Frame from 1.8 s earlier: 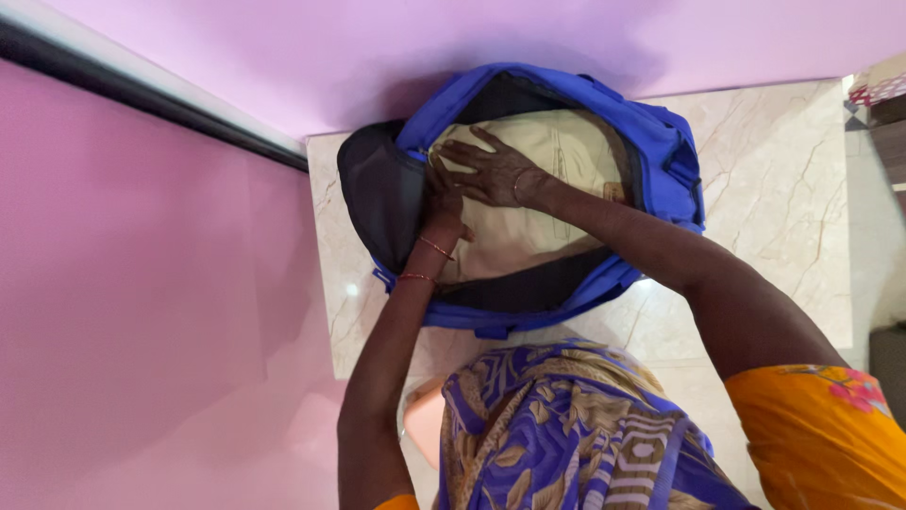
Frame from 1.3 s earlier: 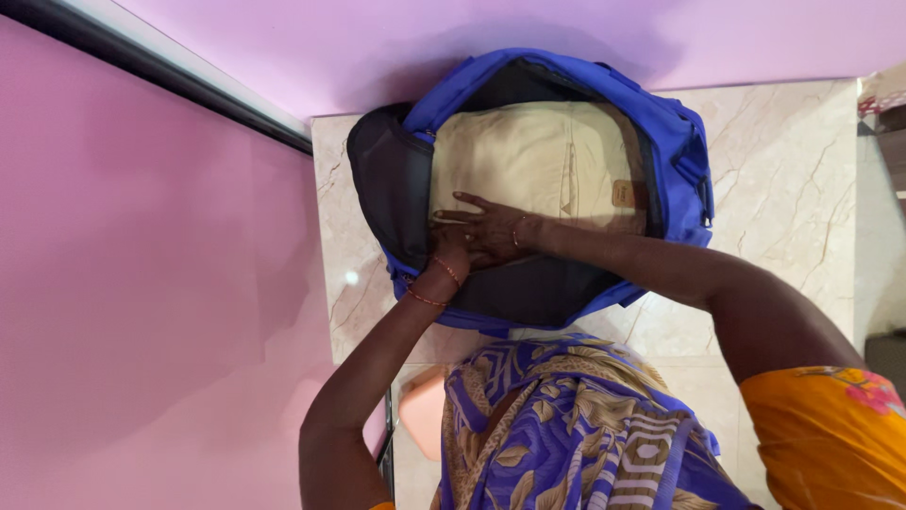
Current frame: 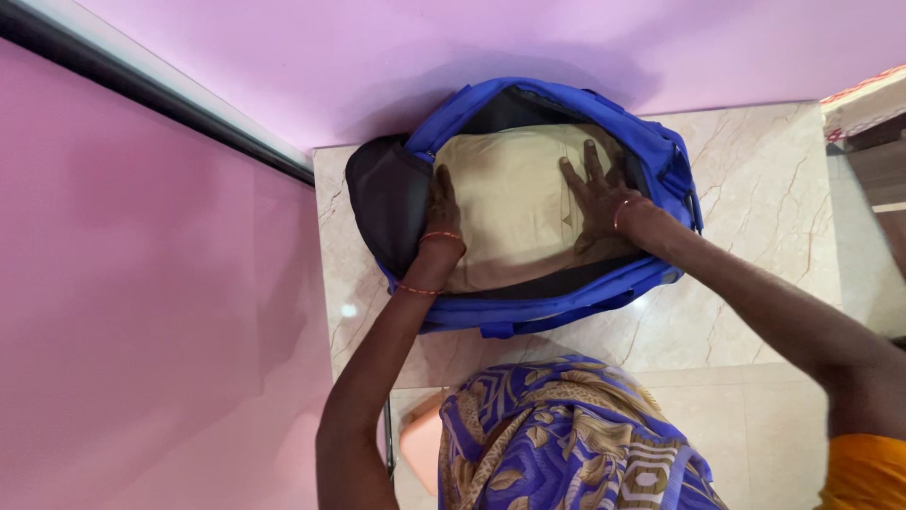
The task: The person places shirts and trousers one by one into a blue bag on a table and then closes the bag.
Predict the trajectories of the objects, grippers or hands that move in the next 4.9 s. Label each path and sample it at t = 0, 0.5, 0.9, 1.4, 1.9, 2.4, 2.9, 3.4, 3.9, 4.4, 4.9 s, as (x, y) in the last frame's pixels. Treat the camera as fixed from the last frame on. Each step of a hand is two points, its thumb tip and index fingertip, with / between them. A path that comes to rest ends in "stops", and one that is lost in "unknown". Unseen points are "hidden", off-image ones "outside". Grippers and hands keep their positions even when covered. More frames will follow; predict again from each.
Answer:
blue duffel bag: (538, 205) (538, 205) (538, 205) (538, 205) (538, 205) (538, 205) (557, 203) (567, 240) (562, 209) (559, 198) (576, 199)
folded beige trousers: (527, 205) (545, 218) (554, 230) (539, 222) (523, 195) (533, 224) (565, 179) stops
left hand: (450, 215)/(440, 165) (495, 203)/(461, 149) (510, 205)/(462, 156) (491, 296)/(476, 204) (484, 299)/(483, 288) (503, 260)/(504, 254) (380, 185)/(361, 204) (437, 151)/(375, 145) (645, 208)/(630, 178) (597, 199)/(589, 196) (431, 171)/(416, 162)
right hand: (575, 253)/(563, 159) (543, 175)/(551, 153) (502, 159)/(517, 163) (580, 267)/(560, 177) (547, 287)/(502, 287) (519, 266)/(499, 256) (389, 154)/(402, 132) (466, 127)/(436, 60) (728, 87)/(645, 118) (726, 183)/(746, 171) (472, 138)/(476, 139)

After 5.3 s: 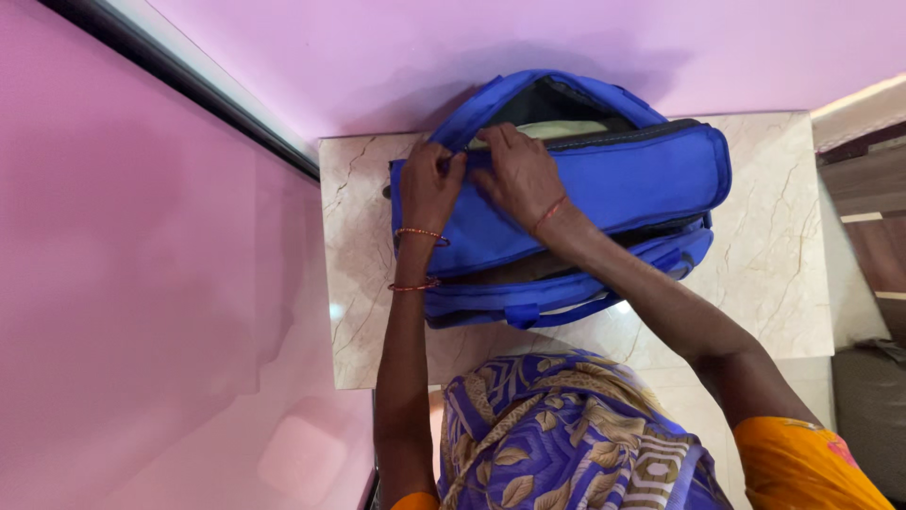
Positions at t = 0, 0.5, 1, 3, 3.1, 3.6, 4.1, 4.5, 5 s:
blue duffel bag: (552, 195) (561, 203) (555, 200) (530, 176) (521, 179) (534, 183) (528, 198) (570, 207) (564, 207)
left hand: (462, 156)/(448, 156) (475, 171)/(461, 154) (480, 151)/(464, 141) (510, 103)/(516, 84) (501, 100)/(507, 83) (404, 242)/(397, 236) (364, 249)/(361, 238) (691, 299)/(630, 191) (296, 244)/(291, 245)
right hand: (483, 174)/(487, 143) (471, 156)/(482, 142) (605, 186)/(596, 152) (560, 65)/(542, 57) (515, 159)/(495, 154) (408, 260)/(407, 238) (447, 215)/(443, 183) (635, 154)/(608, 112) (348, 161)/(326, 154)

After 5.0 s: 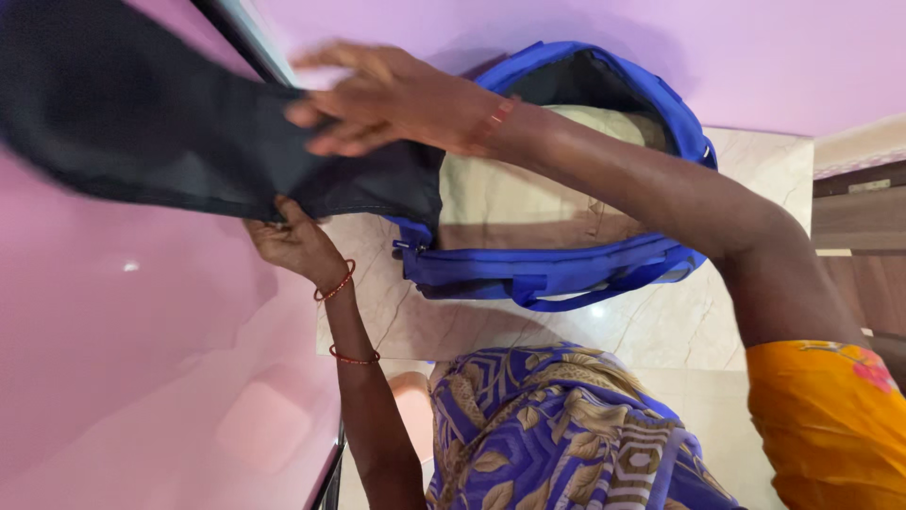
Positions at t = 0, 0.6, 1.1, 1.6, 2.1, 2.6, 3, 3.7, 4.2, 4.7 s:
folded beige trousers: (545, 195) (545, 195) (544, 192) (534, 179) (548, 156) (543, 182) (569, 164) (561, 138) (553, 167) (544, 160)
left hand: (283, 198)/(278, 199) (427, 191)/(426, 163) (435, 180)/(415, 135) (448, 253)/(432, 154) (483, 248)/(519, 182) (598, 268)/(635, 249) (556, 242)/(582, 193) (497, 234)/(520, 152) (485, 262)/(495, 177) (499, 203)/(477, 145)
right hand: (339, 99)/(317, 96) (468, 169)/(453, 152) (434, 160)/(417, 129) (535, 214)/(517, 128) (576, 243)/(536, 157) (616, 253)/(607, 172) (605, 216)/(620, 145) (579, 208)/(565, 150) (545, 255)/(500, 221) (515, 176)/(494, 151)

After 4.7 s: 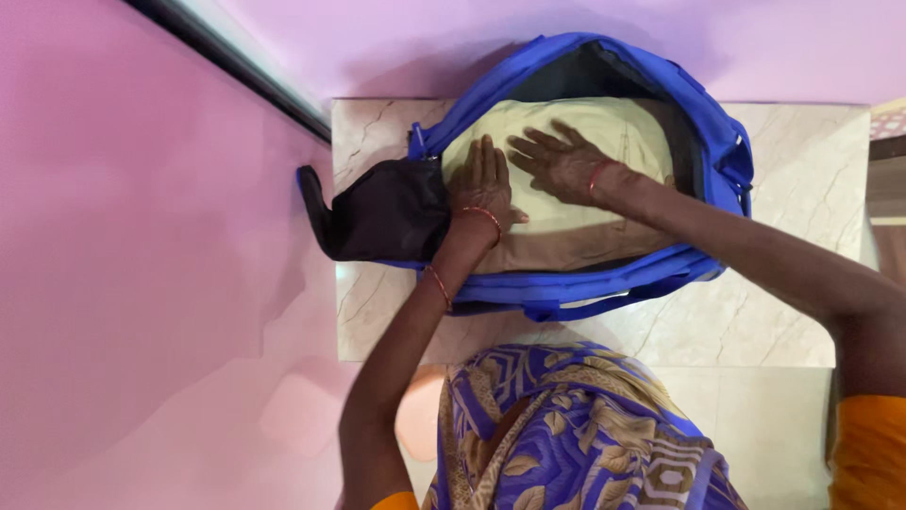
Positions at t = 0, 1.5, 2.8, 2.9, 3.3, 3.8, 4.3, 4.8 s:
folded beige trousers: (563, 184) (573, 201) (572, 230) (567, 227) (577, 194) (579, 212) (568, 200) (572, 210)
left hand: (513, 210)/(489, 150) (540, 266)/(573, 187) (516, 320)/(515, 323) (506, 325)/(507, 325) (478, 326)/(485, 318) (500, 248)/(478, 197) (516, 211)/(487, 152) (518, 138)/(506, 135)
right hand: (530, 185)/(508, 158) (626, 236)/(608, 141) (611, 312)/(602, 308) (607, 310)/(593, 305) (552, 292)/(517, 288) (494, 202)/(476, 182) (500, 165)/(487, 134) (621, 122)/(631, 101)

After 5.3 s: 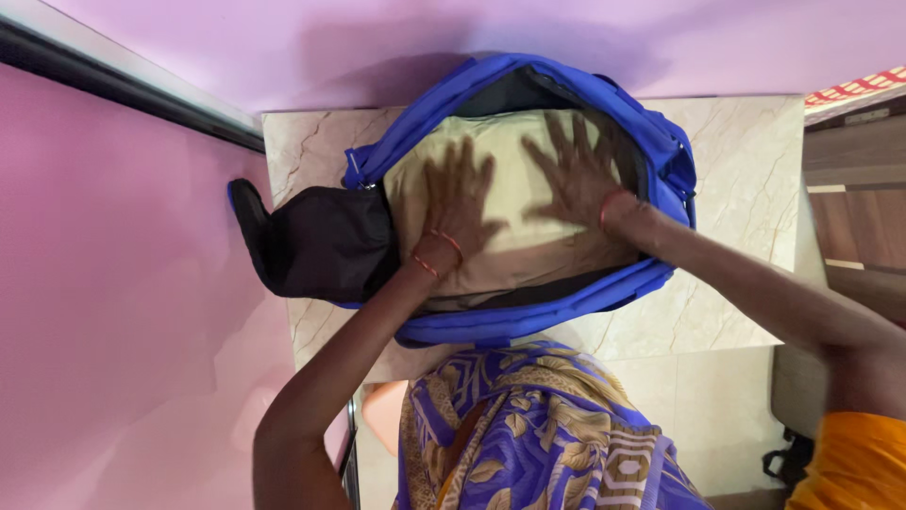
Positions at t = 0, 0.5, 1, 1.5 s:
folded beige trousers: (515, 203) (511, 212) (524, 205) (517, 232)
left hand: (501, 221)/(481, 156) (509, 281)/(513, 193) (457, 186)/(447, 149) (484, 199)/(447, 164)
right hand: (534, 207)/(533, 138) (549, 267)/(532, 172) (485, 228)/(456, 152) (549, 182)/(564, 148)

